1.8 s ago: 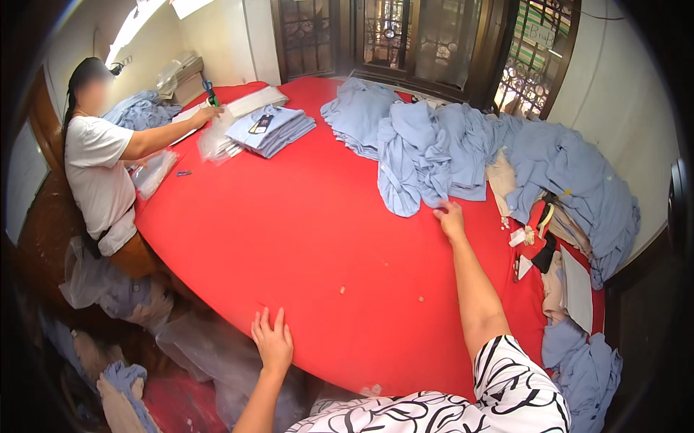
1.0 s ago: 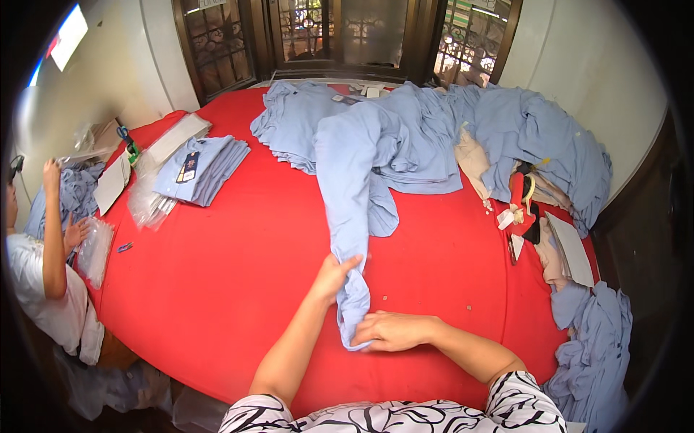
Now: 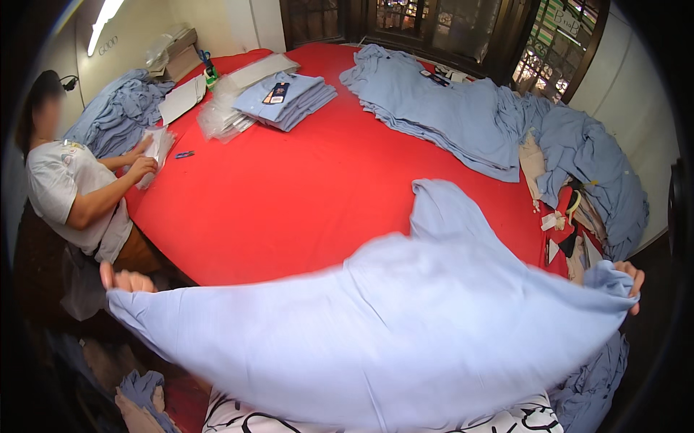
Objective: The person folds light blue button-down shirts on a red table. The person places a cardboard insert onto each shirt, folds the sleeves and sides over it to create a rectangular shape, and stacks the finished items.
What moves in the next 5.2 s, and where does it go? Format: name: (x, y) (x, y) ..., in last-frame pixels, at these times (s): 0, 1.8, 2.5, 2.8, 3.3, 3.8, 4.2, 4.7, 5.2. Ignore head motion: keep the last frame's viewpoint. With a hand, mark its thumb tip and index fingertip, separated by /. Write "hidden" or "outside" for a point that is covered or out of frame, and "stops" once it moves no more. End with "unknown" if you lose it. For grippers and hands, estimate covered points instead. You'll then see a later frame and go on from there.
light blue button-down shirt: (396, 319) (419, 295) (410, 303) (405, 300) (396, 291) (388, 290) (387, 292) (401, 292) (388, 290)
left hand: (115, 294)/(109, 263) (310, 379)/(308, 368) (307, 333)/(302, 319) (308, 311)/(309, 293) (320, 315)/(315, 283) (318, 314)/(315, 285) (306, 309)/(307, 287) (280, 308)/(279, 297) (353, 340)/(333, 321)
right hand: (609, 241)/(600, 225) (537, 336)/(541, 331) (413, 295)/(414, 291) (408, 291)/(412, 289) (412, 291)/(414, 290) (424, 298)/(426, 299) (437, 302)/(438, 304) (554, 290)/(551, 290) (329, 290)/(328, 285)

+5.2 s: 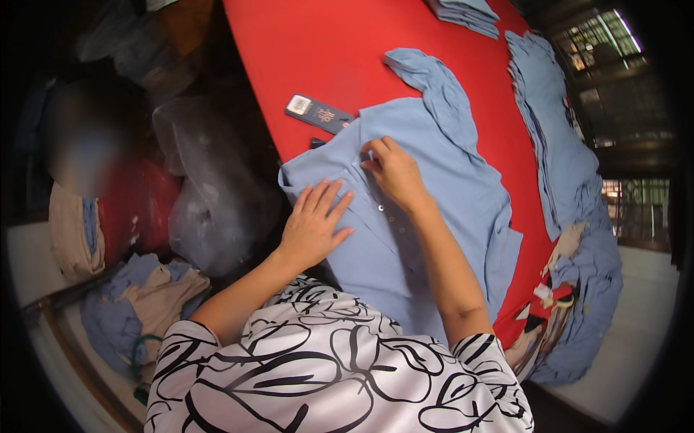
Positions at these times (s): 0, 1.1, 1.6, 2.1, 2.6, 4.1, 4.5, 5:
light blue button-down shirt: (418, 211) (411, 200) (406, 198) (317, 141) (270, 229) (427, 208) stops
left hand: (347, 228)/(349, 194) (405, 240)/(421, 209) (305, 214)/(304, 185) (70, 209)/(88, 143) unknown
right hand: (369, 163)/(372, 158) (499, 232)/(494, 231) (451, 338)/(471, 333) (477, 327)/(500, 295) (536, 366)/(543, 348) (464, 337)/(478, 337) (460, 314)/(476, 315) (499, 272)/(515, 275)

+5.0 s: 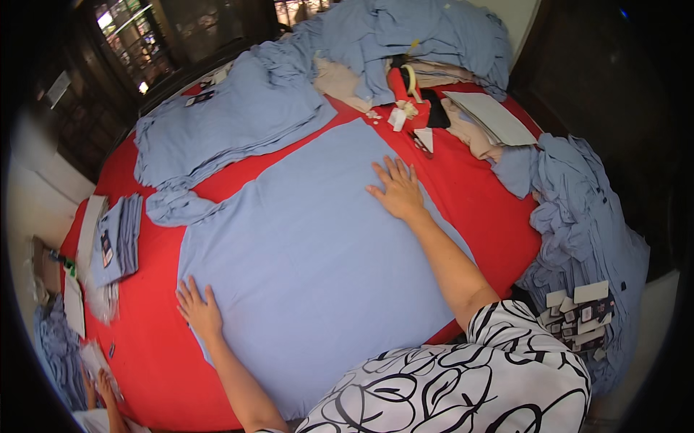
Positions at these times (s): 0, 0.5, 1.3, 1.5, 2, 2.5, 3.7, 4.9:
light blue button-down shirt: (320, 260) (320, 260) (320, 260) (320, 260) (320, 260) (320, 260) (330, 281) (337, 281)
cardboard insert sheet: (491, 117) (486, 112) (238, 256) (233, 323) (233, 312) (234, 310) (197, 329) (280, 313)
left hand: (208, 288)/(189, 277) (210, 258)/(194, 244) (214, 355)/(206, 357) (221, 362)/(214, 363) (235, 321)/(213, 315) (238, 306)/(213, 302) (226, 324)/(202, 310) (239, 341)/(222, 319)
right hand: (378, 186)/(380, 163) (502, 126)/(508, 126) (300, 208)/(282, 194) (245, 260)/(236, 253) (236, 254)/(226, 251) (232, 255)/(224, 252) (221, 308)/(206, 293) (385, 191)/(388, 170)

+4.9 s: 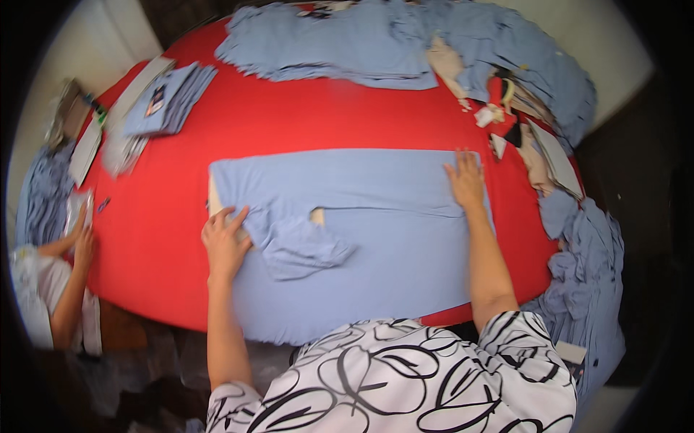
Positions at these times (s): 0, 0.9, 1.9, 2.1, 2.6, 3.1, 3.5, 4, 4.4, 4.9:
light blue button-down shirt: (358, 233) (353, 246) (339, 259) (334, 262) (347, 250) (343, 248) (342, 248) (335, 254) (329, 214) (360, 199)
left hand: (249, 240)/(245, 210) (253, 233)/(244, 219) (257, 232)/(248, 216) (255, 233)/(245, 214) (257, 234)/(239, 205) (260, 234)/(245, 208) (260, 235)/(245, 209) (229, 204)/(237, 201) (225, 200)/(230, 204) (242, 200)/(235, 187)
right hand: (446, 168)/(456, 152) (381, 220)/(383, 213) (355, 336)/(349, 324) (370, 249)/(360, 235) (325, 336)/(309, 326) (350, 232)/(348, 225) (349, 231)/(348, 219) (317, 344)/(304, 338) (365, 173)/(370, 160) (482, 245)/(483, 241)

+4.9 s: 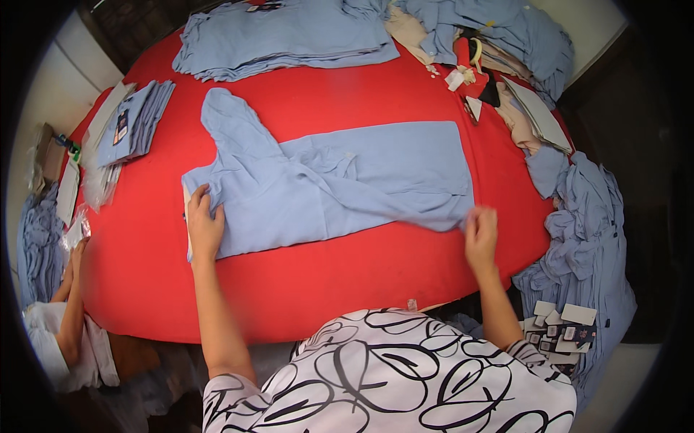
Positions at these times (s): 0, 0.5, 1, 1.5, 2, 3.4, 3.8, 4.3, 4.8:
light blue button-down shirt: (331, 186) (333, 178) (294, 183) (270, 184) (314, 183) (310, 183) (322, 183) (320, 182) (286, 188)
left hand: (218, 205)/(210, 194) (198, 206)/(195, 201) (206, 202)/(203, 198) (211, 205)/(204, 198) (207, 211)/(205, 201) (204, 212)/(210, 209) (202, 210)/(210, 205) stops
right hand: (472, 216)/(472, 211) (445, 126)/(456, 125) (269, 104)/(261, 100) (269, 68)/(266, 59) (394, 187)/(396, 176) (283, 227)/(270, 210) (411, 169)/(422, 146) (459, 167)/(471, 158) (314, 217)/(316, 184)

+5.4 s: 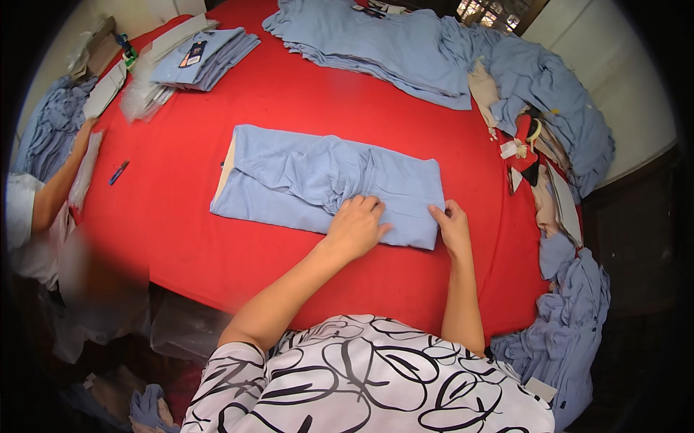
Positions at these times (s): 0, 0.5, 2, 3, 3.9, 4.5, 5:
light blue button-down shirt: (331, 186) (298, 172) (314, 221) (305, 219) (301, 221) (317, 224) (321, 228)
cardboard insert sheet: (227, 168) (227, 168) (245, 234) (296, 290) (298, 287) (338, 289) (342, 296)
left hand: (387, 225)/(383, 204) (281, 145)/(271, 131) (343, 161)/(322, 150) (305, 144)/(285, 147) (262, 253)/(249, 249) (296, 277)/(290, 274) (302, 288)/(292, 290)
right hand: (433, 206)/(434, 210) (443, 196)/(437, 178) (374, 199)/(376, 199) (364, 209)/(368, 210) (340, 263)/(349, 258) (376, 250)/(381, 249) (375, 254)/(382, 255)

